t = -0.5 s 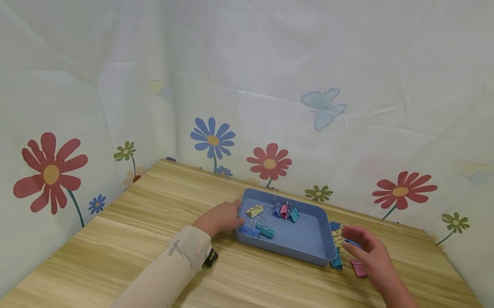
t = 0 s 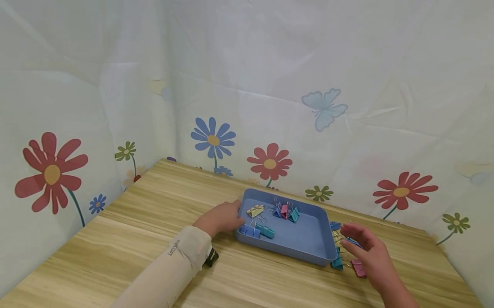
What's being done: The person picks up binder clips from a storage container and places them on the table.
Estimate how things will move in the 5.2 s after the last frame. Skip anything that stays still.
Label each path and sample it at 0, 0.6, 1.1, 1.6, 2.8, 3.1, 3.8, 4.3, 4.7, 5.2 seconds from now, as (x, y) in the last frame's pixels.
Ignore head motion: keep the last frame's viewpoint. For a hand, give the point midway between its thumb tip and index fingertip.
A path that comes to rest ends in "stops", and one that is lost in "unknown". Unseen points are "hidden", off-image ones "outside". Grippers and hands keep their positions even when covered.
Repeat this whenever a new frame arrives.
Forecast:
right hand: (344, 228) (335, 227) (328, 226) (321, 225) (312, 223) (309, 222) (300, 221) (293, 220) (289, 219) (285, 218)

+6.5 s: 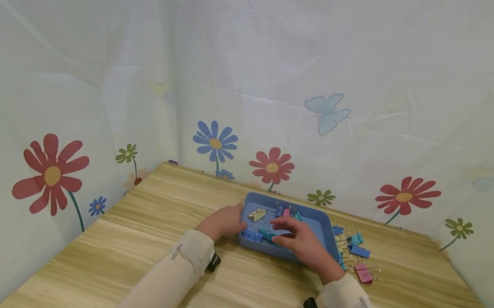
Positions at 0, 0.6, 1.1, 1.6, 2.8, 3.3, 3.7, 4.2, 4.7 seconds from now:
large teal binder clip: (267, 235) (267, 235) (264, 237) (264, 238) (273, 240) (278, 239) (282, 240) (286, 241) (291, 244)
right hand: (274, 228) (270, 230) (269, 234) (267, 232) (276, 226) (283, 226) (288, 228) (292, 228) (298, 232)

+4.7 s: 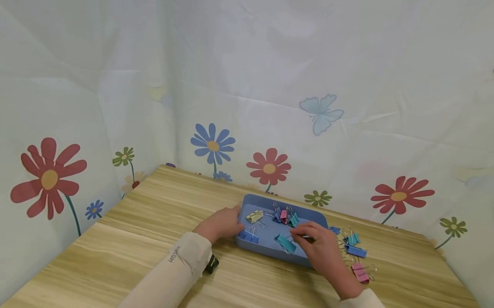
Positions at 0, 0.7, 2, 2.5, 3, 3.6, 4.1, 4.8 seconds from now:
large teal binder clip: (286, 244) (295, 247) (324, 266) (329, 283) (343, 284) (354, 282) (354, 280) (349, 277)
right hand: (294, 232) (302, 238) (334, 257) (336, 274) (346, 277) (354, 275) stops

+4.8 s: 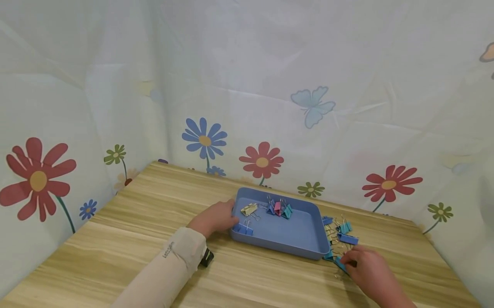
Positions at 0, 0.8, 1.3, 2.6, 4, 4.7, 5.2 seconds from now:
right hand: (344, 263) (341, 260) (339, 259) (323, 233) (310, 223) (303, 219) (295, 217)

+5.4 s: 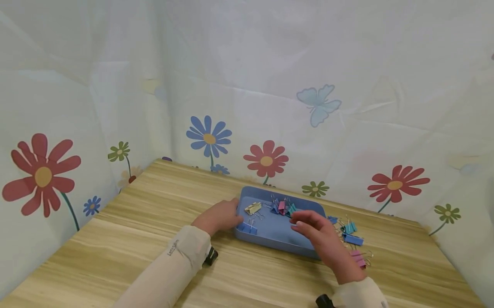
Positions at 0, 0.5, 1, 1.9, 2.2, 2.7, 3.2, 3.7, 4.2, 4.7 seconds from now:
right hand: (297, 216) (290, 215) (282, 212) (268, 208) (264, 208) (259, 208) (255, 208) (252, 211) (250, 215) (250, 220)

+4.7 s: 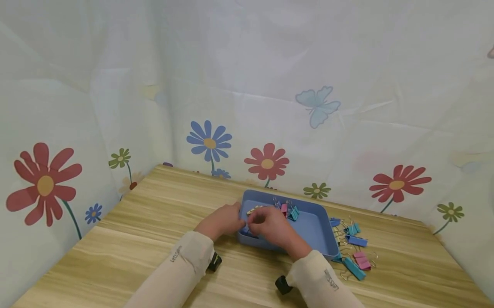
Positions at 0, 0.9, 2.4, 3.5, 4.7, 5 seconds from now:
large blue binder clip: (247, 231) (251, 231) (291, 231) (309, 255) (325, 278) (328, 277)
right hand: (252, 223) (260, 220) (305, 219) (319, 240) (334, 257) (337, 256)

